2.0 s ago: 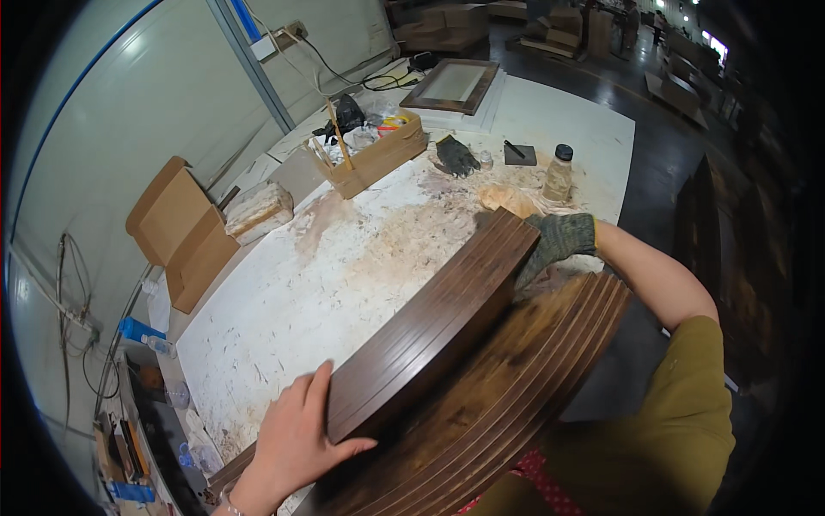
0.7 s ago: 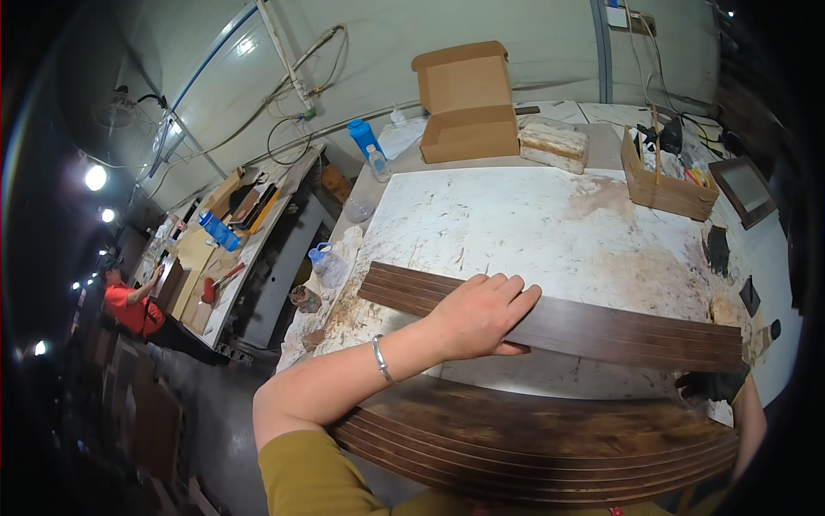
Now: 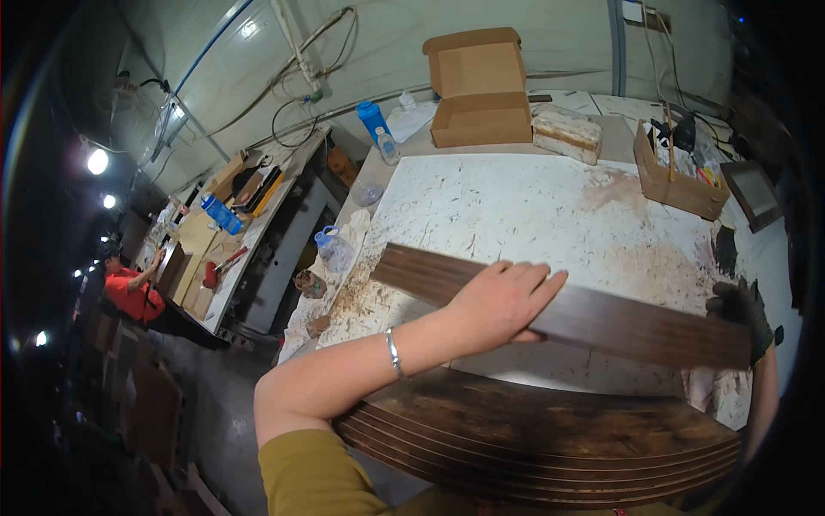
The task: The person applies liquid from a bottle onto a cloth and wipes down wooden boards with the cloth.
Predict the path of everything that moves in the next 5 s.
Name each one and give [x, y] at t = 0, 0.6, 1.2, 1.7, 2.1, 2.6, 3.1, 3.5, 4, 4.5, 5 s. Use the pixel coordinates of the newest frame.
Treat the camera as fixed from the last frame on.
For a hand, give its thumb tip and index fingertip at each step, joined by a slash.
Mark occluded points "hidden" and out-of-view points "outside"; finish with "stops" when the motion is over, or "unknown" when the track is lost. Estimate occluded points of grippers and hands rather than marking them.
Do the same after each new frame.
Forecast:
stack of dark wooden boards: [567, 316] [605, 277] [604, 278] [568, 278] [557, 284] [558, 290] [557, 278] [551, 275] [554, 279] [556, 280] [562, 280]
stained white cloth: [731, 329] [731, 329] [731, 329] [524, 177] [438, 211] [421, 205] [420, 208] [409, 203] [448, 213] [451, 209] [435, 212]
left hand: [528, 341]/[556, 273] [542, 277]/[553, 207] [541, 287]/[549, 220] [565, 297]/[564, 234] [569, 302]/[565, 238] [572, 296]/[569, 232] [569, 288]/[566, 230] [562, 279]/[561, 231] [574, 300]/[573, 235] [574, 298]/[572, 234] [574, 291]/[572, 232]
right hand: [728, 278]/[709, 295] [732, 295]/[730, 278] [731, 343]/[737, 340] [569, 196]/[559, 178] [459, 221]/[463, 215] [421, 207]/[430, 199] [438, 213]/[443, 200] [421, 191]/[427, 184] [440, 210]/[455, 204] [441, 211]/[448, 202] [425, 208]/[441, 200]

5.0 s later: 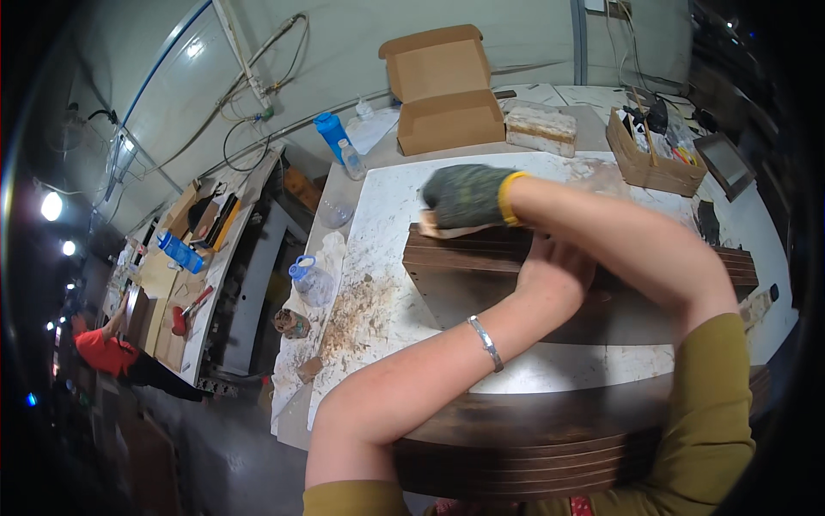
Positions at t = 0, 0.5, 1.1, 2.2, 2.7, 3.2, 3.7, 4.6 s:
stack of dark wooden boards: [586, 284] [604, 290] [611, 285] [625, 295] [629, 350] [570, 382] [567, 347] [571, 446]
single rustic brown wooden board: hidden hidden hidden hidden hidden [567, 361] [561, 325] [564, 310]
stained white cloth: [438, 227] [424, 218] [631, 187] [723, 325] [724, 305] stops
left hand: [599, 293]/[590, 234] [589, 280]/[594, 245] [567, 300]/[568, 233] [551, 307]/[551, 241] [529, 388]/[556, 311] [431, 309]/[424, 322] [442, 291]/[440, 306] [461, 275]/[453, 257]
right hand: [431, 225]/[446, 214] [416, 228]/[423, 211] [661, 154]/[659, 147] [725, 256]/[723, 247] [702, 303]/[691, 312] [705, 322]/[691, 339] [700, 311]/[688, 320] [683, 296]/[680, 276]

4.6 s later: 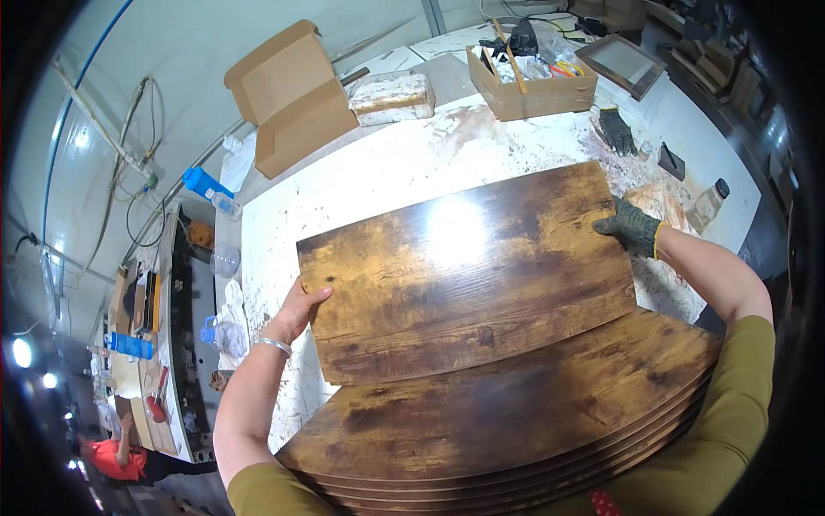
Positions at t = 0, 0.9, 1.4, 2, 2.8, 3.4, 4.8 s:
stack of dark wooden boards: [516, 419] [497, 433] [520, 446] [513, 438] [439, 461] stops
stained white cloth: [661, 213] [661, 213] [661, 213] [658, 248] [333, 347] [332, 358] [304, 358]
left hand: [331, 290]/[324, 272] [345, 401]/[361, 413] [322, 421]/[322, 423] [337, 445]/[341, 428] [365, 369]/[376, 347] [355, 377]/[358, 367] [293, 342]/[290, 336]
right hand: [594, 227]/[586, 203] [648, 312]/[640, 319] [634, 344]/[627, 341] [640, 241]/[633, 233] [522, 334]/[526, 316] [512, 334]/[521, 315] [508, 336]/[520, 316]

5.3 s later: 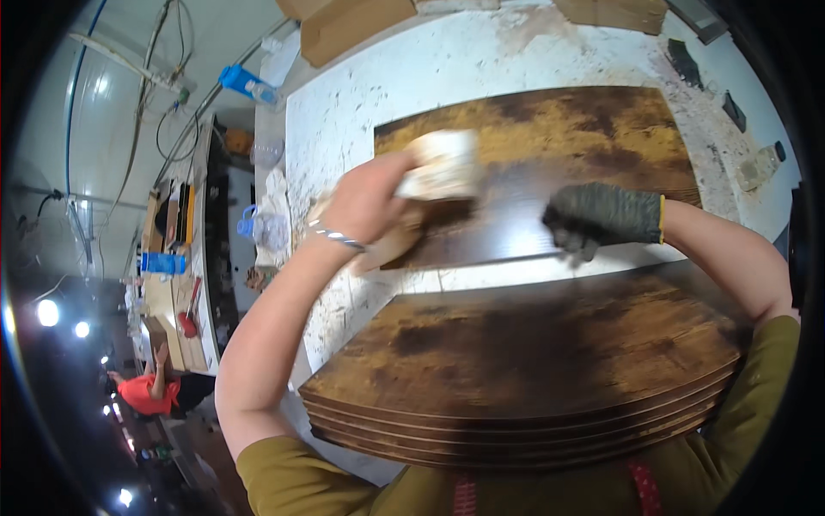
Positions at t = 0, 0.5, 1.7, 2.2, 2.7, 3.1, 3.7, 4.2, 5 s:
stained white cloth: [412, 187] [666, 99] [714, 132] [714, 132] [714, 132] [714, 132] [537, 127] [362, 216] [356, 231]
left hand: [411, 205]/[424, 175] [365, 273]/[363, 266] [377, 317]/[369, 326] [572, 215]/[578, 153] [575, 234]/[583, 192] [492, 196]/[490, 164] [522, 166]/[528, 145] [363, 221]/[362, 209] [368, 250]/[367, 233]
right hand: [567, 220]/[560, 222] [733, 126]/[726, 87] [734, 214]/[749, 185] [707, 116]/[705, 109] [709, 118]/[711, 127] [742, 203]/[744, 200] [614, 132]/[597, 101] [605, 188]/[609, 171] [603, 184]/[610, 171]

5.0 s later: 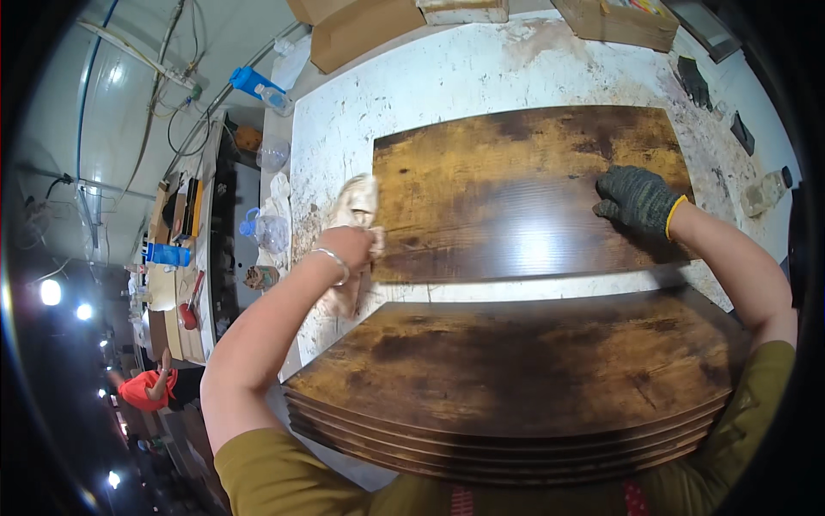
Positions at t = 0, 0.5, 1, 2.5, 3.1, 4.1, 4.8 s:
stained white cloth: [355, 239] [379, 205] [377, 255] [368, 247] [335, 243] [388, 252] [354, 259]
left hand: [365, 257]/[366, 241] [355, 195]/[353, 177] [385, 258]/[393, 244] [380, 271]/[374, 255] [345, 244]/[348, 235] [389, 284]/[404, 261] [363, 267]/[374, 251]

